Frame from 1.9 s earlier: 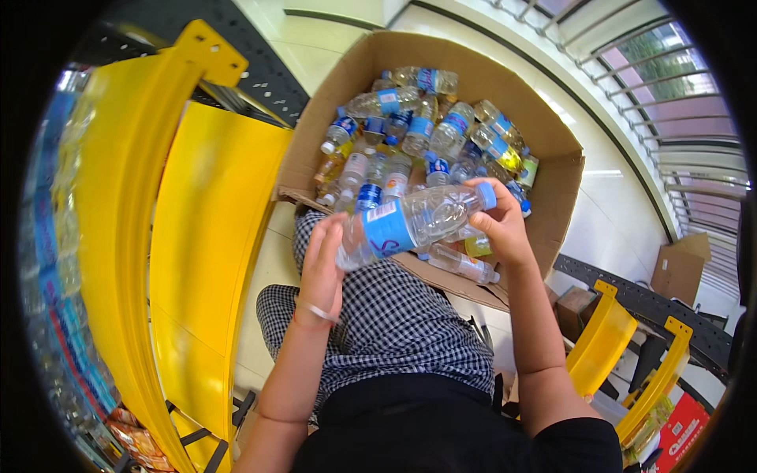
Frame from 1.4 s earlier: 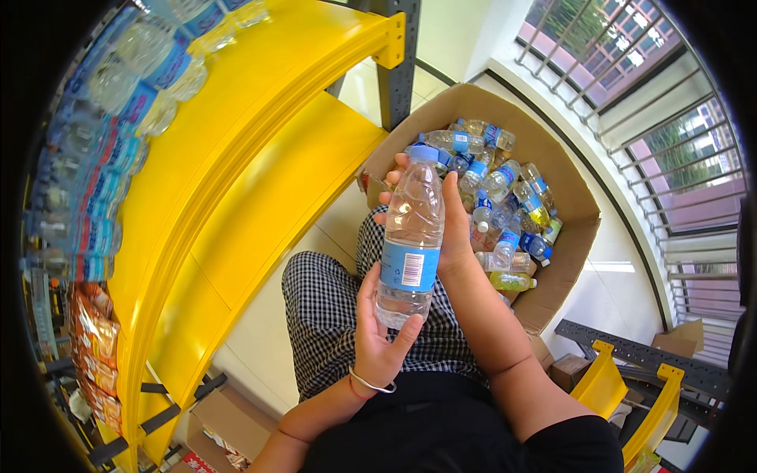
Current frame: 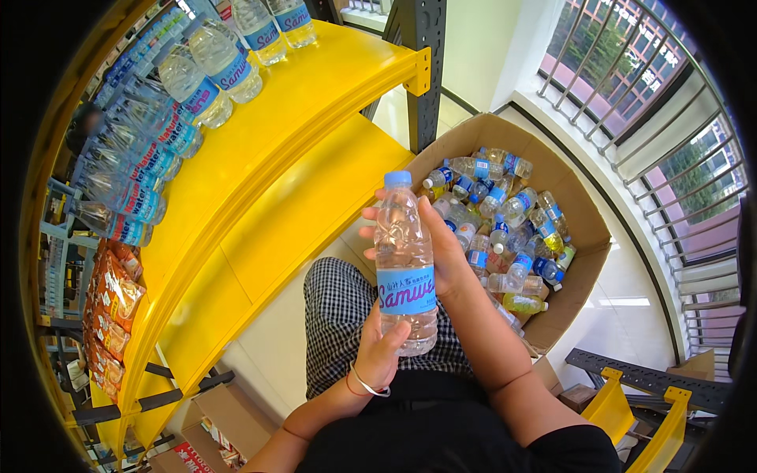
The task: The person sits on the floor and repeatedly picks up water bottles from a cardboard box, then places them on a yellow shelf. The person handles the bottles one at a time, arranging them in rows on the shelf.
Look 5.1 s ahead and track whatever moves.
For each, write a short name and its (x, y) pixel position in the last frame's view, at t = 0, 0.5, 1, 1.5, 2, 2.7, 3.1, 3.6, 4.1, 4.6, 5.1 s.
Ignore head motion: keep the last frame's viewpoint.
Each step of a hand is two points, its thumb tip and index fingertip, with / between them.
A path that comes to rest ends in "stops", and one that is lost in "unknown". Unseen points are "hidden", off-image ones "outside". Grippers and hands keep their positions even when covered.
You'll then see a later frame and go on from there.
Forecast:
Samwell water bottle with light blue label: (405, 266) (411, 267) (407, 256) (399, 259) (416, 263) (384, 247) (384, 256) (334, 184) (261, 70) (267, 48) (266, 38)
left hand: (405, 321)/(413, 290) (406, 317)/(412, 287) (420, 313)/(391, 270) (378, 316)/(403, 282) (373, 312)/(418, 290) (387, 294)/(380, 266) (346, 305)/(403, 277) (368, 267)/(327, 212) (311, 121)/(277, 93) (308, 91)/(269, 79) (297, 92)/(273, 74)
right hand: (425, 196)/(380, 196) (422, 194)/(386, 194) (399, 200)/(398, 190) (423, 192)/(394, 187) (435, 192)/(382, 191) (395, 192)/(383, 177) (389, 202)/(363, 190) (320, 159)/(323, 122) (271, 94)/(287, 36) (278, 77)/(290, 21) (274, 61)/(287, 11)

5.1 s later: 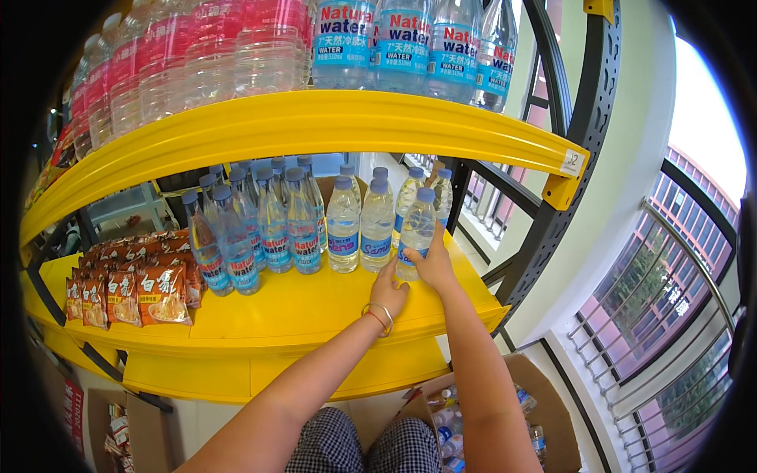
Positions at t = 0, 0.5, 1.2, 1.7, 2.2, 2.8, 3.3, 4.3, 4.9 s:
water bottle with blue label and magenta block lettering: (463, 462) (463, 462) (463, 462) (463, 462) (463, 462) (463, 462) (463, 462) (466, 457) (491, 431)
left hand: (404, 284)/(395, 256) (402, 282)/(392, 253) (403, 284)/(394, 255) (402, 281)/(393, 254) (419, 281)/(427, 270) (455, 446)/(460, 440) (439, 455)/(442, 450) (456, 458)/(467, 446) (453, 398)/(457, 398)
right hand: (407, 252)/(437, 217) (405, 276)/(420, 251) (401, 264)/(421, 243) (403, 270)/(426, 250) (430, 354)/(434, 341) outside outside outside outside/(489, 457)

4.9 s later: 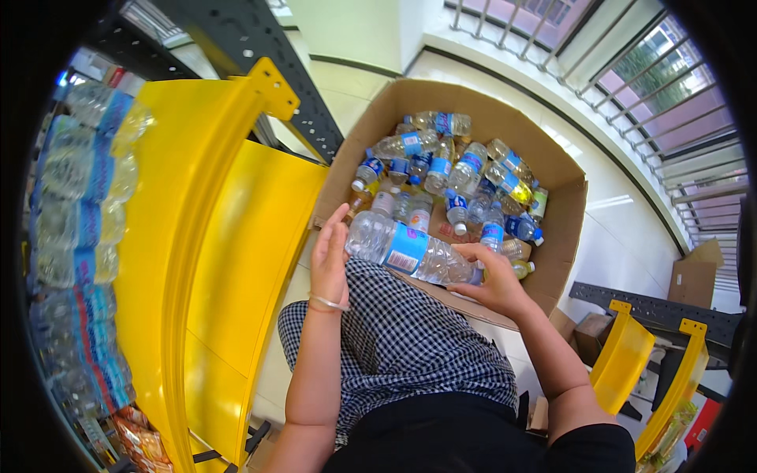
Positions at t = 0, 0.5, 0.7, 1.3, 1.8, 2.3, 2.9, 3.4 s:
water bottle with blue label and magenta block lettering: (412, 252) (380, 376) (346, 410) (333, 391) (307, 377) (301, 403) (307, 383) (311, 413)
left hand: (337, 226)/(349, 211) (372, 397)/(358, 341) (389, 436)/(366, 359) (331, 405)/(357, 356) (366, 395)/(326, 344) (293, 410)/(359, 362) (333, 405)/(316, 347) (338, 428)/(345, 373)
right hand: (454, 289)/(457, 249) (450, 268)/(355, 247) (338, 264)/(261, 307) (305, 296)/(269, 292) (268, 313)/(269, 287) (288, 296)/(246, 290) (269, 316)/(267, 287) (276, 300)/(260, 303)

